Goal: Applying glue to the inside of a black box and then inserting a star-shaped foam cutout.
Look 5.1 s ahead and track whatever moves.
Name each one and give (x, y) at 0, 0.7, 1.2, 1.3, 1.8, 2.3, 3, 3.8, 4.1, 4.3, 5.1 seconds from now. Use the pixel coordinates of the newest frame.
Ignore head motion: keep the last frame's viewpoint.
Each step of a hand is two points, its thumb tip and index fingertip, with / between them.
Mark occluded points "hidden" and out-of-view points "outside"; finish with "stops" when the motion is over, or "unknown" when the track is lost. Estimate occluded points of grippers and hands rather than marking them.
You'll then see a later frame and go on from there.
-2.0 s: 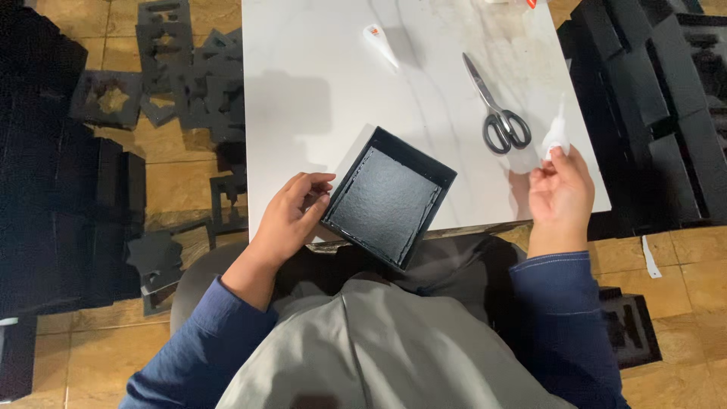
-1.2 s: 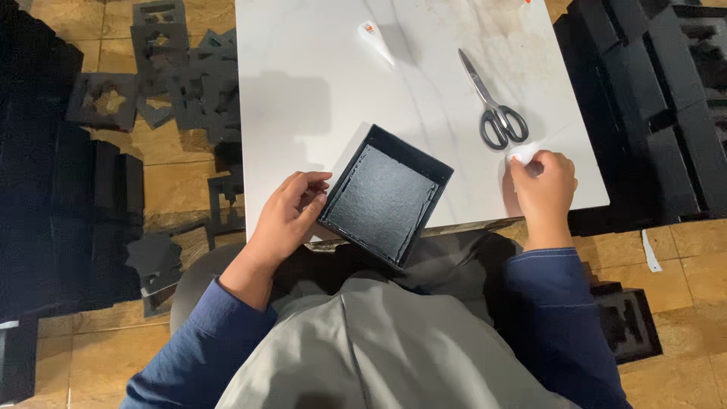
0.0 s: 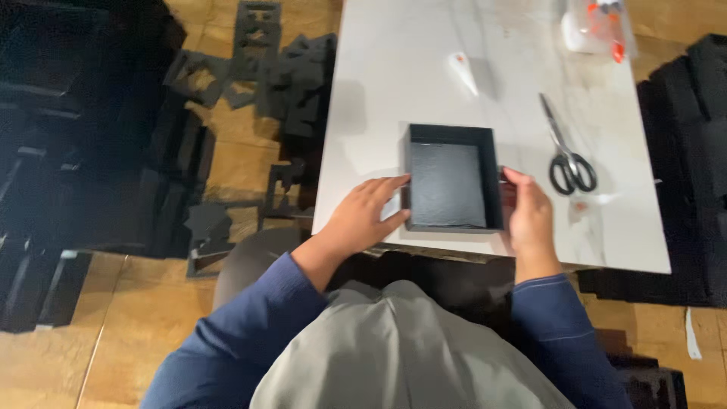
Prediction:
gray foam insert with star cutout: (284, 191) (284, 191) (284, 191) (284, 199) (305, 202) (298, 197) (214, 157) (442, 178) (452, 168) (443, 179) (428, 199)
left hand: (407, 214)/(408, 180) (204, 212)/(198, 190) (201, 221)/(193, 211) (225, 218)/(225, 213) (276, 205)/(266, 195) (275, 199)/(263, 196) (232, 220)/(224, 200) (394, 207)/(371, 160) (427, 189)/(412, 158) (418, 199)/(405, 164) (410, 200)/(402, 178)
right hand: (523, 179)/(502, 169) (331, 220)/(346, 218) (199, 201)/(211, 206) (228, 184)/(235, 186) (266, 185)/(277, 182) (263, 188)/(267, 184) (151, 158)/(171, 158) (462, 208)/(490, 182) (489, 190)/(496, 186) (488, 207)/(486, 216) (485, 218)/(486, 200)

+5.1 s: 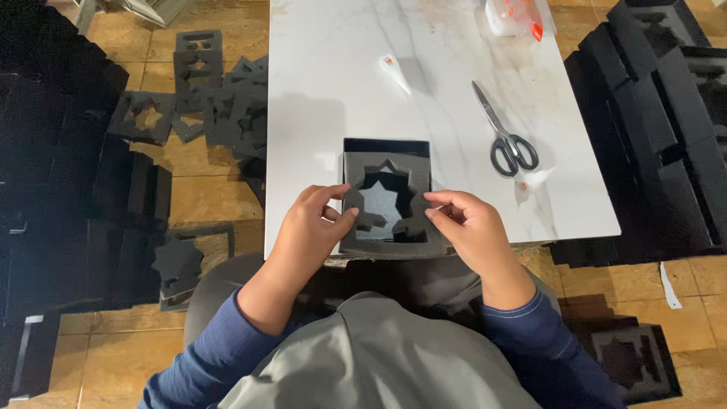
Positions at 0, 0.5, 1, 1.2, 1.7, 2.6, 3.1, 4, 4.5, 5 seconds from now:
gray foam insert with star cutout: (386, 202) (390, 189) (391, 184) stops
left hand: (354, 211)/(344, 190) (358, 194)/(352, 175) (361, 192)/(355, 173) (361, 189)/(355, 171) (366, 227)/(368, 228) (392, 230)/(367, 199) (394, 181)/(374, 148) (376, 171)/(377, 151) (377, 169)/(375, 160) (368, 173)/(371, 170)
right hand: (432, 216)/(429, 198) (427, 195)/(423, 179) (428, 186)/(424, 178) (431, 184)/(428, 176) (435, 221)/(432, 223) (413, 216)/(432, 205) (396, 168)/(408, 147) (407, 172)/(402, 150) stops

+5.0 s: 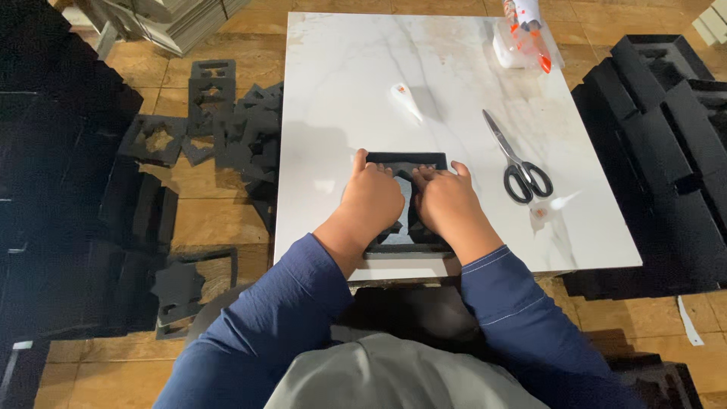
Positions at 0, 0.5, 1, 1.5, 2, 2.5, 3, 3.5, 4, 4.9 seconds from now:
left hand: (382, 197)/(384, 194) (386, 196)/(386, 188) (385, 193)/(384, 187) (390, 188)/(388, 178) (402, 195)/(396, 172) (400, 183)/(383, 186) (397, 189)/(382, 185) (384, 188)/(378, 201) (388, 188)/(393, 190) (382, 212)/(374, 215)
right hand: (420, 194)/(414, 174) (418, 196)/(413, 177) (420, 193)/(414, 174) (423, 196)/(417, 170) (418, 198)/(409, 176) (426, 191)/(419, 172) (423, 194)/(419, 178) (426, 189)/(419, 176) (423, 194)/(422, 176) (439, 212)/(447, 222)

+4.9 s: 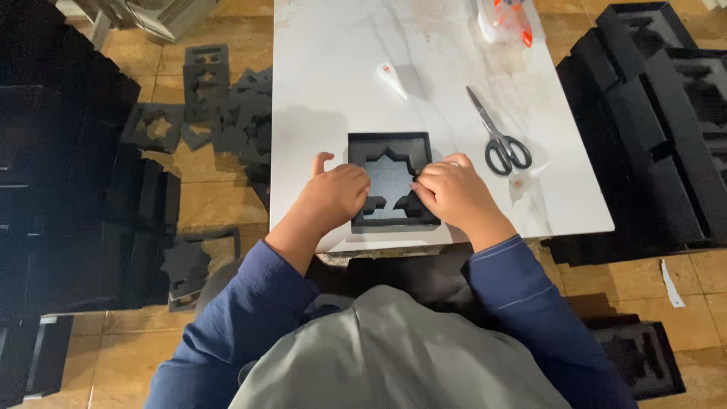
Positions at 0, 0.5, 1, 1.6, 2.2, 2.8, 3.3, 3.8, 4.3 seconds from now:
open black box: (392, 182) (390, 189) stops
left hand: (366, 187)/(361, 191) (389, 238)/(373, 204) (370, 248)/(361, 242) (374, 245)/(376, 242) (382, 256)/(363, 221) (401, 219)/(371, 187) (396, 207)/(372, 168) stops
right hand: (418, 185)/(426, 194) (406, 240)/(419, 208) (424, 249)/(432, 233) (412, 245)/(424, 247) (404, 238)/(418, 217) (392, 205)/(402, 179) (390, 193)/(395, 163) stops

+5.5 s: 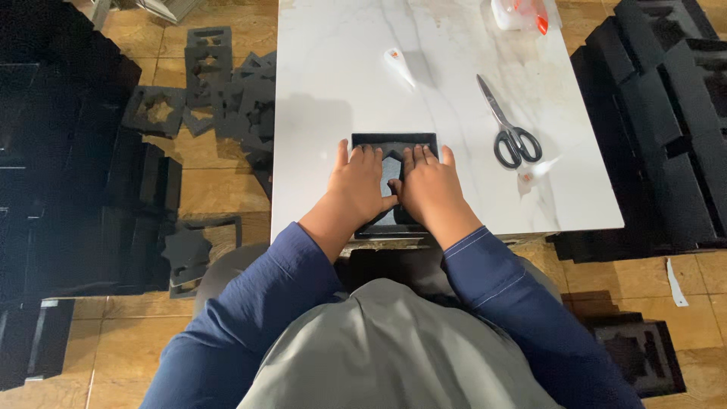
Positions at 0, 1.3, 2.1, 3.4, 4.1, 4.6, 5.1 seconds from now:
left hand: (399, 194)/(377, 152) (393, 187)/(384, 164) (391, 248)/(385, 204) (356, 237)/(362, 227) (369, 233)/(370, 236) (377, 233)/(380, 236) (367, 239)/(366, 235)
right hand: (396, 180)/(407, 151) (403, 178)/(409, 167) (409, 246)/(418, 211) (430, 234)/(442, 228) (419, 233)/(432, 245) (403, 239)/(412, 239) (421, 237)/(432, 238)

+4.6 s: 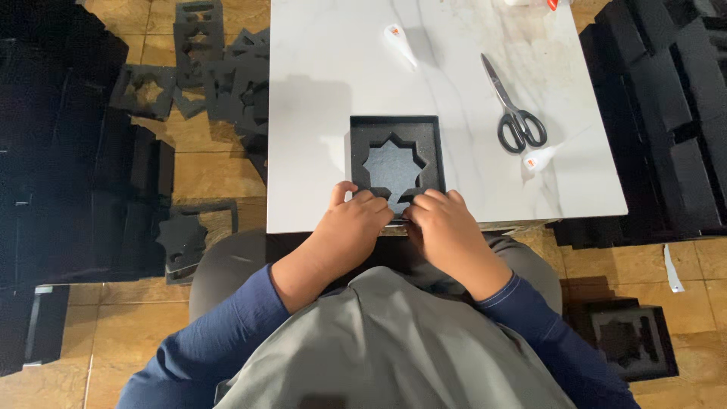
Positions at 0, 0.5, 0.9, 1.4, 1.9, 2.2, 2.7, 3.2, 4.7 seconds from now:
left hand: (376, 220)/(380, 223) (366, 226)/(366, 222) (389, 225)/(363, 208) (372, 176)/(369, 157) (374, 159)/(373, 137) (384, 157)/(377, 132) (342, 156)/(329, 161) (344, 192)/(323, 184) (395, 170)/(365, 150)
right hand: (403, 226)/(412, 226) (422, 224)/(433, 225) (415, 214)/(436, 212) (414, 173)/(424, 156) (404, 160)/(409, 129) (398, 159)/(399, 132) (426, 207)/(446, 205) (434, 163)/(442, 140) (403, 163)/(410, 137)

